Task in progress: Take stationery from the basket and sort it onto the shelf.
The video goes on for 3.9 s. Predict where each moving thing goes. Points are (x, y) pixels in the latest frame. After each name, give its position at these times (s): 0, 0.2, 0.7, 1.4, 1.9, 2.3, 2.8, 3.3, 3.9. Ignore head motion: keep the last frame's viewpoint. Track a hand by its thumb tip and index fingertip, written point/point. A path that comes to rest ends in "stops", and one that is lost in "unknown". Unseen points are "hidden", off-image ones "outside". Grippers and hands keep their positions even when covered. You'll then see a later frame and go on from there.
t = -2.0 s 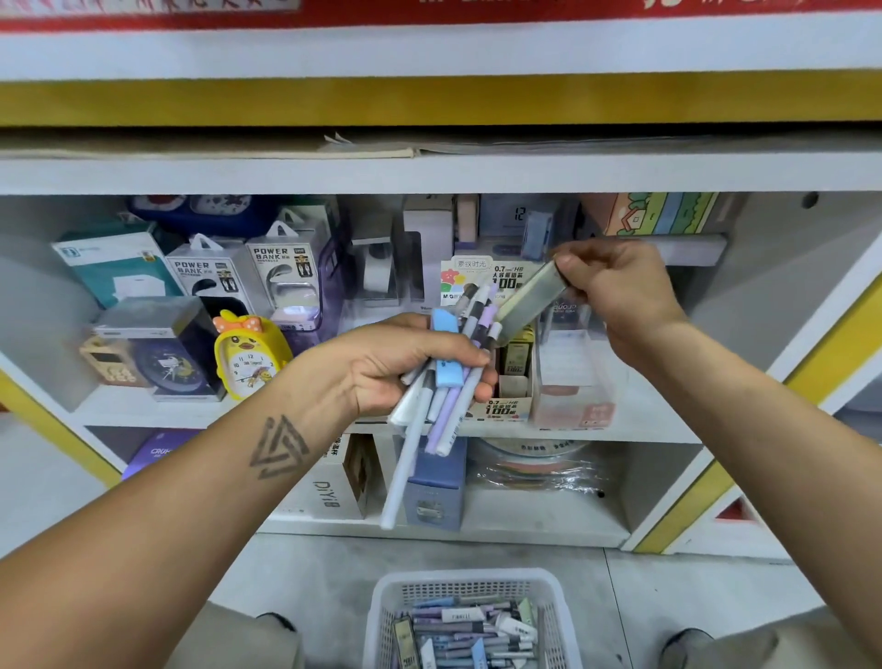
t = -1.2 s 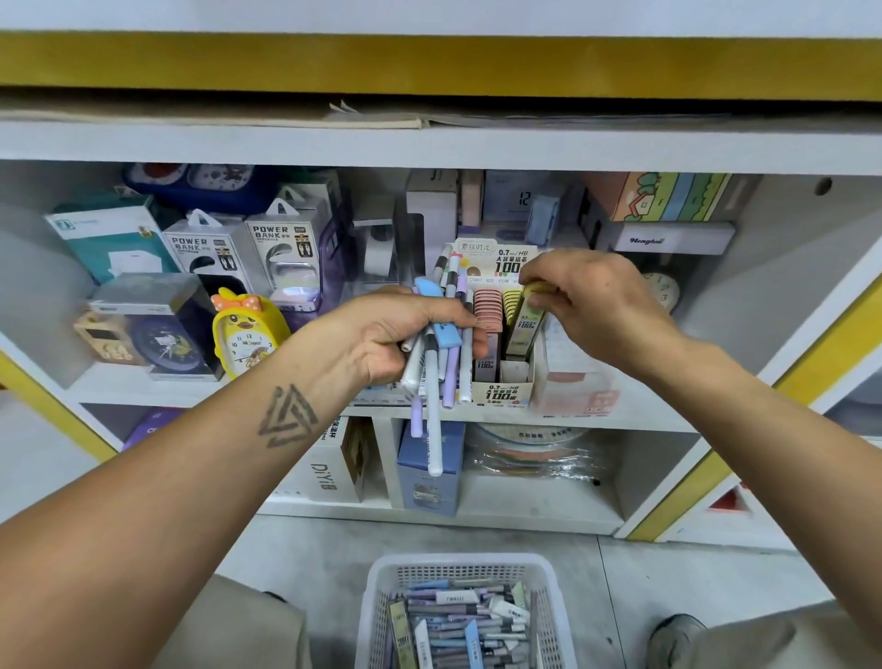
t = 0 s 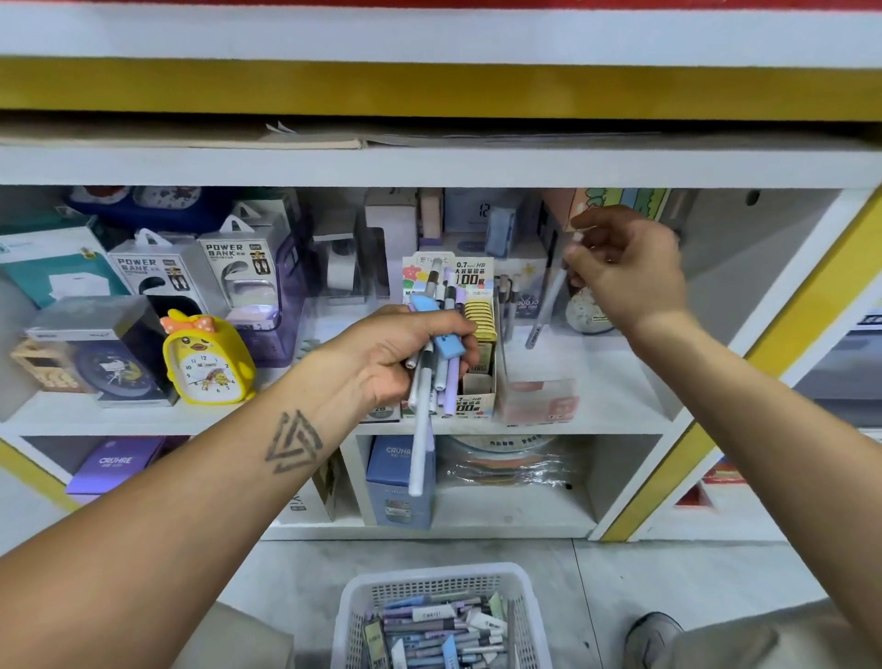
bunch of white, grey and purple pens: (436, 356) (450, 352) (448, 343) (410, 317) (343, 302) (400, 338) (432, 354) (440, 348) (444, 346)
white pen: (553, 292) (543, 303) (531, 305) hidden hidden hidden hidden hidden hidden
white pen: (420, 425) (439, 419) (440, 410) (435, 385) (448, 383) (555, 266) (544, 306) (529, 309) hidden
blue pencil lead case: (438, 326) (452, 322) (446, 317) (403, 294) (333, 283) (398, 302) (441, 323) (447, 322) (462, 332)
left hand: (477, 336)/(473, 335) (488, 332)/(483, 332) (482, 325)/(477, 326) (437, 291)/(430, 289) (361, 275)/(360, 279) (438, 303)/(430, 303) (484, 320)/(473, 321) (490, 318)/(473, 324) (501, 330)/(476, 335)
right hand: (567, 253)/(569, 238) (555, 266)/(560, 253) (544, 274)/(545, 268) (445, 316)/(466, 319) (446, 408)/(415, 331) (540, 284)/(576, 198) (552, 271)/(551, 260) (543, 275)/(543, 264) (487, 278)/(493, 284)

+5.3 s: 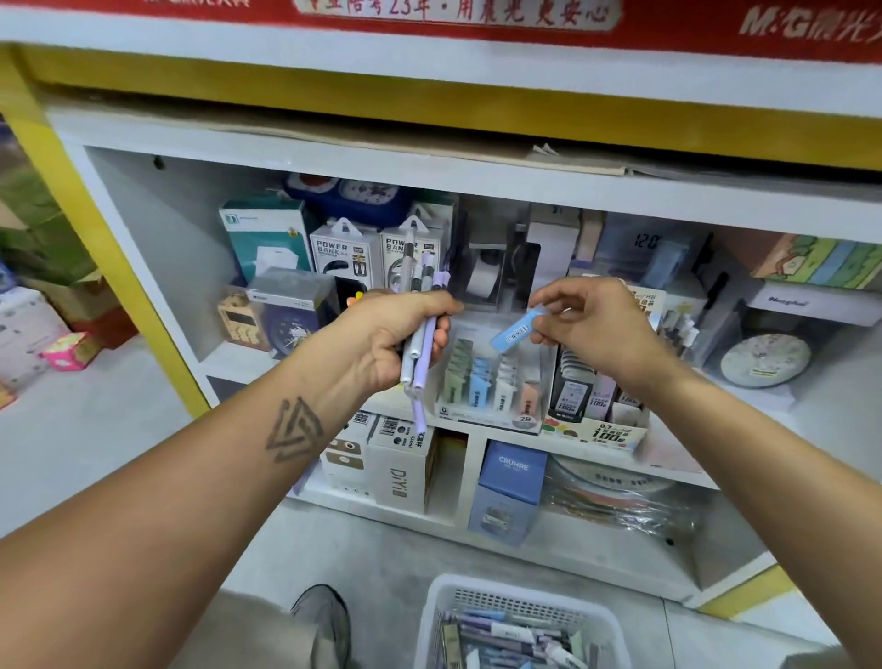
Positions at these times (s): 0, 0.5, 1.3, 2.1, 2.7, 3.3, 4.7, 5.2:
bunch of white, grey and purple pens: (419, 328) (412, 328) (427, 322) (565, 309) (548, 311) (588, 335) (629, 352) (636, 355)
blue pencil lead case: (518, 330) (485, 357) (478, 371) hidden hidden hidden hidden hidden
purple pen: hidden hidden hidden (596, 368) (638, 389) (681, 335) (685, 353) hidden
purple pen: hidden hidden hidden hidden hidden hidden (655, 369) (728, 341)
left hand: (461, 314)/(448, 316) (454, 315)/(441, 318) (457, 303)/(451, 306) (597, 285)/(600, 300) (562, 282)/(567, 292) (627, 327)/(626, 324) (664, 359)/(668, 353) (676, 362)/(678, 358)
right hand: (538, 321)/(531, 309) (499, 340)/(481, 330) (480, 339)/(465, 334) (614, 379)/(579, 365) (655, 413)/(610, 385) (679, 329)/(671, 324) (712, 325)/(702, 329) (753, 296)/(755, 288)

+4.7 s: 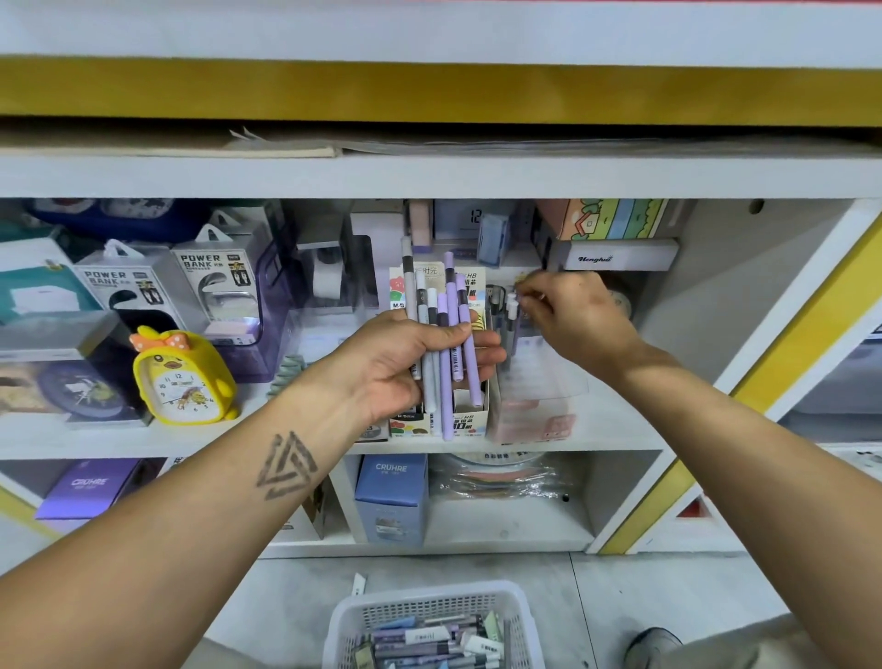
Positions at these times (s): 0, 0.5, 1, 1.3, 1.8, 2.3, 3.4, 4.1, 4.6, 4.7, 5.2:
bunch of white, grey and purple pens: (442, 339) (450, 342) (453, 348) (453, 353) (451, 352) (450, 353) (453, 354) (444, 355) (452, 358) (455, 357) (421, 332)
purple pen: (470, 352) (534, 310) (527, 321) (522, 314) (520, 329) hidden hidden hidden hidden hidden hidden
purple pen: (453, 316) (466, 318) (473, 323) (475, 325) (473, 325) (536, 305) hidden hidden hidden hidden hidden
purple pen: (446, 372) (458, 374) (465, 378) (464, 381) (461, 379) (464, 373) (482, 371) (524, 337) (523, 335) hidden hidden
grey-white pen: hidden hidden hidden hidden hidden hidden (468, 375) (463, 359) (473, 372) (476, 374) (531, 320)
grey-white pen: hidden hidden hidden hidden hidden hidden (455, 357) (447, 364) (452, 362) (454, 364) (428, 342)
grey-white pen: hidden hidden hidden hidden hidden hidden (435, 311) (425, 318) (430, 316) (434, 313) (408, 295)
left hand: (472, 341)/(482, 332) (484, 342)/(492, 335) (481, 344)/(491, 339) (484, 349)/(494, 340) (482, 350)/(491, 344) (485, 345)/(497, 339) (488, 350)/(505, 342) (475, 345)/(484, 336) (487, 353)/(497, 343) (489, 355)/(499, 344) (458, 327)/(466, 321)
right hand: (529, 294)/(525, 299) (546, 261)/(548, 253) (538, 284)/(535, 283) (531, 283)/(529, 283) (534, 298)/(528, 301) (554, 259)/(553, 248) (499, 305)/(496, 297) (524, 312)/(518, 301) (526, 310)/(527, 317) (519, 299)/(517, 305) (558, 269)/(553, 259)

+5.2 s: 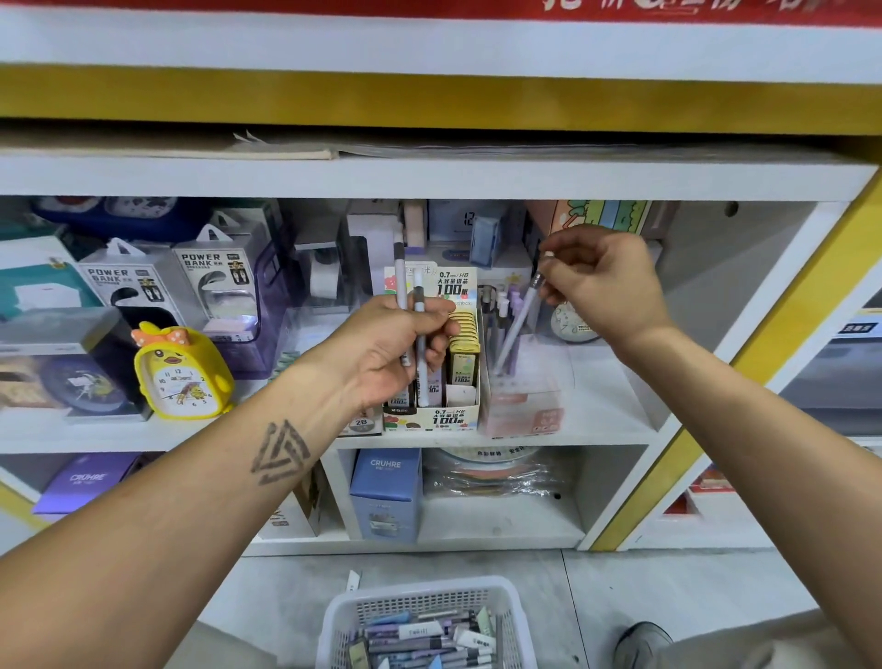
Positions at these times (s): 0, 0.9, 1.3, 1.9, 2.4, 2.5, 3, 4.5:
grey-white pen: (520, 317) (492, 320) (488, 321) hidden hidden hidden hidden hidden
grey-white pen: (420, 338) (427, 357) (428, 357) (446, 347) (514, 322) (510, 329) (506, 342) hidden
grey-white pen: (401, 292) (406, 309) (404, 310) (411, 304) (418, 294) (431, 294) (437, 298) (492, 331)
left hand: (449, 323)/(457, 317) (449, 331)/(456, 327) (442, 333)/(454, 328) (457, 341)/(474, 335) (457, 319)/(469, 322) (467, 326)/(472, 326) (464, 345)/(460, 334) (513, 400)/(502, 376)
right hand: (545, 268)/(541, 259) (501, 292)/(495, 282) (495, 289)/(489, 280) (468, 277)/(462, 275) (515, 288)/(520, 279) (511, 299)/(518, 292) (502, 320)/(506, 324) (496, 308)/(492, 309)

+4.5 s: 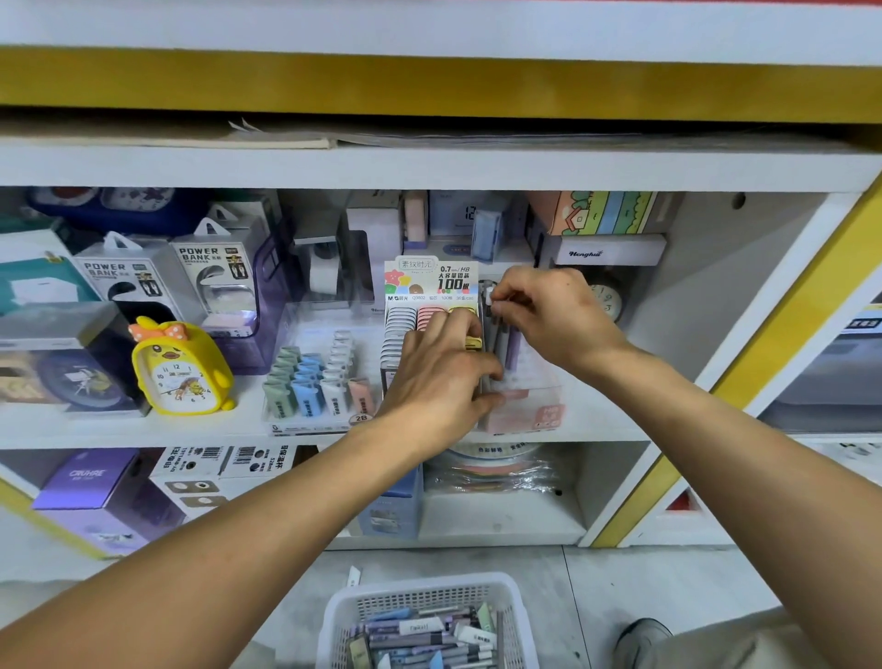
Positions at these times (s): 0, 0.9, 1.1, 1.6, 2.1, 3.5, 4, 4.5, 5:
left hand: (514, 396)/(503, 371) (340, 534)/(360, 523) (323, 582)/(333, 567) (352, 609)/(350, 606) (355, 592)/(341, 578) outside outside outside outside
right hand: (497, 303)/(494, 304) (429, 536)/(407, 543) (441, 579)/(416, 557) (447, 623)/(432, 572) (472, 668)/(453, 645) outside/(465, 639) (474, 668)/(478, 642) (473, 660)/(474, 659) (480, 657)/(475, 658)

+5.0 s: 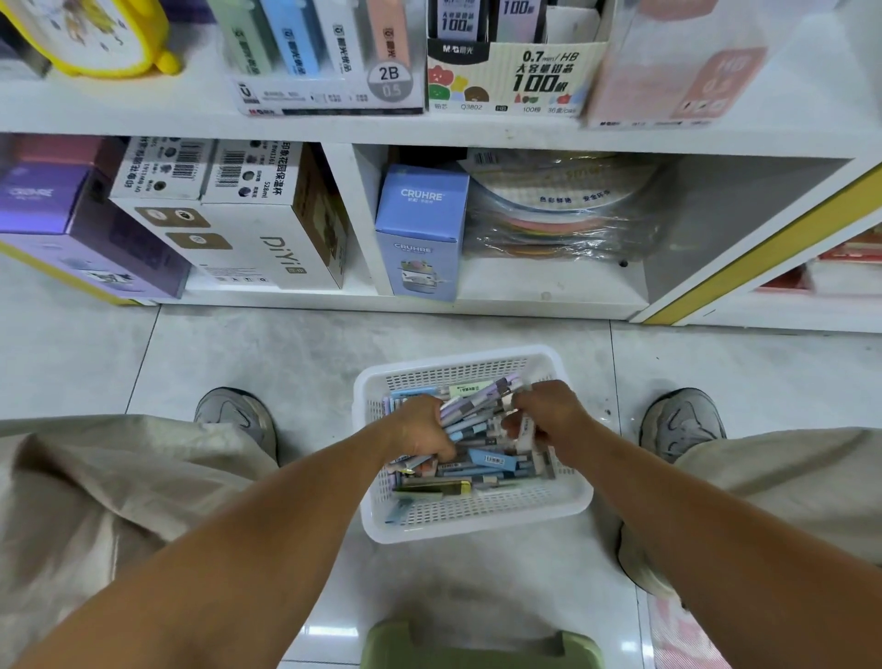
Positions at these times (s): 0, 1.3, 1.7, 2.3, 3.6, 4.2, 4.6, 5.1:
bunch of blue and purple pens: (466, 411) (459, 322) (486, 12) outside outside outside outside outside
green pencil lead case: hidden (555, 275) outside outside outside hidden hidden hidden
white pencil lead case: (526, 432) (581, 350) (670, 13) outside outside outside outside outside
left hand: (448, 462)/(452, 443) (467, 379)/(469, 353) (586, 87)/(564, 40) outside outside outside outside outside
right hand: (520, 409)/(514, 409) (547, 298)/(528, 299) outside outside outside outside outside outside

